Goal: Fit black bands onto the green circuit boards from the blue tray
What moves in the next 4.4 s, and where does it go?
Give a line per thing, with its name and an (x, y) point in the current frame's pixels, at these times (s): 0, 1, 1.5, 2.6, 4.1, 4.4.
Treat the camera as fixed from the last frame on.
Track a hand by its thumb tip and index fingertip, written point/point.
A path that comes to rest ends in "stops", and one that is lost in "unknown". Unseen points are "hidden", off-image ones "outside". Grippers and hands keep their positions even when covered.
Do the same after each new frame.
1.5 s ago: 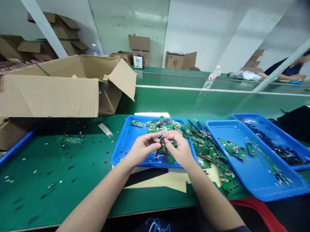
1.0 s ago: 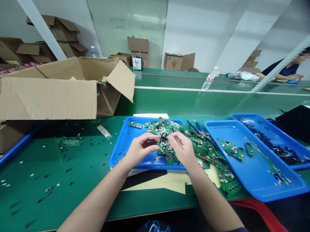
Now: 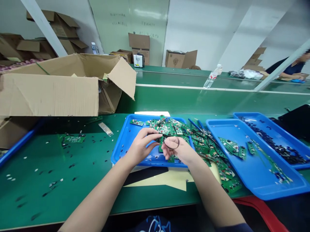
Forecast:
thin black band: (174, 148) (168, 135) (212, 115) (168, 137) (166, 139) (165, 138)
left hand: (159, 142)/(163, 136) (161, 138)/(162, 138) (164, 146)/(163, 139) (162, 141)/(159, 145) (162, 139)/(157, 144) (161, 139)/(154, 143)
right hand: (164, 140)/(164, 148) (173, 133)/(175, 121) (212, 128)/(217, 114) (167, 140)/(169, 122) (166, 140)/(159, 134) (166, 139)/(165, 126)

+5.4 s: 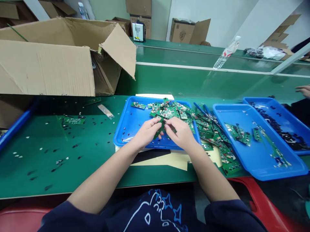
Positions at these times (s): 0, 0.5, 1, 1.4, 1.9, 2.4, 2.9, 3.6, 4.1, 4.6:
narrow green circuit board: (159, 128) (161, 130) (159, 128) (161, 128) (163, 118) (164, 121) (164, 122) (163, 126) (162, 128) (164, 126)
thin black band: (166, 120) (167, 125) (166, 120) (168, 123) (169, 115) (171, 124) (171, 132) (166, 123) (167, 123) (175, 120)
left hand: (164, 125)/(166, 127) (167, 125)/(166, 133) (163, 117)/(164, 128) (166, 124)/(164, 135) (163, 122)/(165, 113) (165, 125)/(164, 117) (164, 124)/(165, 116) (165, 125)/(165, 116) (165, 125)/(166, 117) (166, 126)/(166, 119)
right hand: (167, 126)/(166, 130) (168, 127)/(168, 133) (168, 124)/(168, 125) (170, 121)/(168, 124) (172, 120)/(170, 119) (168, 128)/(166, 118) (166, 126)/(169, 132) (167, 123)/(167, 121) (168, 124)/(168, 126) (187, 115)/(184, 115)

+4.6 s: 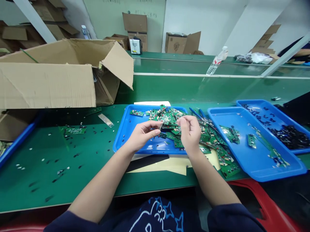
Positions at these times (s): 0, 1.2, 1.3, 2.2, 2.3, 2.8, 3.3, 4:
narrow green circuit board: (161, 131) (161, 130) (161, 130) (159, 139) (160, 139) (162, 142) (156, 140) (156, 140)
thin black band: (170, 126) (165, 133) (166, 135) hidden hidden hidden hidden hidden
left hand: (162, 132)/(163, 125) (160, 130)/(161, 123) (160, 131)/(162, 124) (159, 133)/(169, 128) (159, 133)/(169, 128) (160, 136)/(166, 133) (160, 129)/(161, 126) (155, 123)/(156, 121)
right hand: (182, 120)/(179, 121) (169, 123)/(166, 131) (163, 129)/(164, 135) (161, 135)/(164, 138) (161, 135)/(164, 137) (164, 136)/(166, 139) (188, 120)/(186, 121) (206, 160)/(207, 164)

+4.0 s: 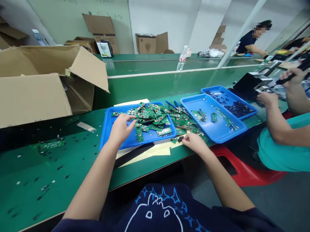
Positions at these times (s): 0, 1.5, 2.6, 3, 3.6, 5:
narrow green circuit board: (139, 134) (139, 134) (139, 134) (139, 134) (136, 128) (133, 115)
thin black band: hidden hidden (156, 132) (174, 97) (149, 121) (178, 105)
yellow backing sheet with black strips: (139, 153) (138, 159) (134, 159) (138, 159) stops
left hand: (136, 120)/(137, 118) (112, 174)/(106, 166) (104, 175)/(112, 168) (108, 167)/(114, 157) (138, 131)/(137, 129) (130, 110)/(132, 115)
right hand: (184, 141)/(185, 144) (113, 171)/(111, 171) (167, 119)/(168, 120) (174, 98)/(178, 96) (152, 115)/(148, 114) (170, 109)/(175, 101)

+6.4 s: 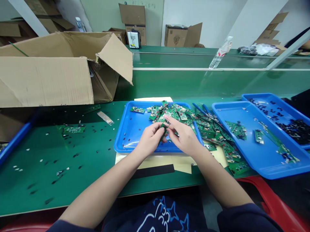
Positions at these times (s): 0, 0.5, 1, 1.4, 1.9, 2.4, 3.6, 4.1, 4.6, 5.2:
narrow green circuit board: (163, 130) (163, 132) (162, 131) (161, 125) (160, 120) (165, 124) (168, 129) (165, 129) (169, 129) (166, 126)
thin black band: (170, 130) (170, 128) (175, 127) (173, 124) (171, 121) (174, 123) (184, 133) (178, 153) (175, 139) (173, 127)
left hand: (165, 129)/(169, 133) (167, 126)/(166, 131) (167, 122)/(163, 133) (164, 122)/(162, 131) (160, 123)/(165, 116) (165, 129)/(167, 118) (167, 136)/(171, 124) (166, 131)/(167, 119) (169, 136)/(172, 126) (167, 133)/(169, 123)
right hand: (170, 130)/(161, 116) (169, 128)/(167, 111) (173, 126)/(171, 129) (175, 125)/(170, 116) (180, 123)/(178, 123) (172, 132)/(167, 131) (166, 135)/(170, 137) (164, 134)/(166, 137) (173, 127)/(174, 130) (173, 124)/(171, 128)

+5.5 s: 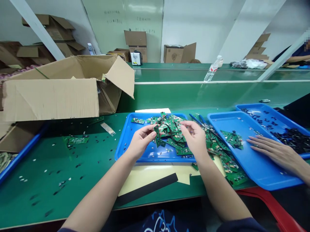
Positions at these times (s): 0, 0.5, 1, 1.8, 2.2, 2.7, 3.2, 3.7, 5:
narrow green circuit board: (158, 136) (163, 142) (162, 144) (166, 139) (164, 138) (161, 142) (159, 141) (157, 137) (157, 143)
thin black band: (172, 134) (176, 155) (175, 152) (173, 139) (170, 137) (171, 134) (164, 133) (169, 137) (166, 136)
yellow backing sheet with black strips: (151, 179) (151, 179) (151, 179) (151, 179) (151, 179) (151, 179) (151, 179) (148, 181) (154, 170)
left hand: (157, 133)/(160, 127) (164, 138)/(164, 133) (166, 142)/(168, 139) (165, 145)/(169, 136) (165, 143)/(168, 136) (165, 138)/(168, 137) (163, 135)/(165, 135) (161, 133)/(162, 129) (158, 137)/(161, 130)
right hand: (181, 127)/(178, 125) (167, 138)/(167, 141) (169, 134)/(168, 136) (169, 134)/(170, 138) (169, 134)/(170, 138) (170, 137)/(175, 125) (169, 136)/(171, 121) (158, 189)/(149, 182) (164, 135)/(161, 135)

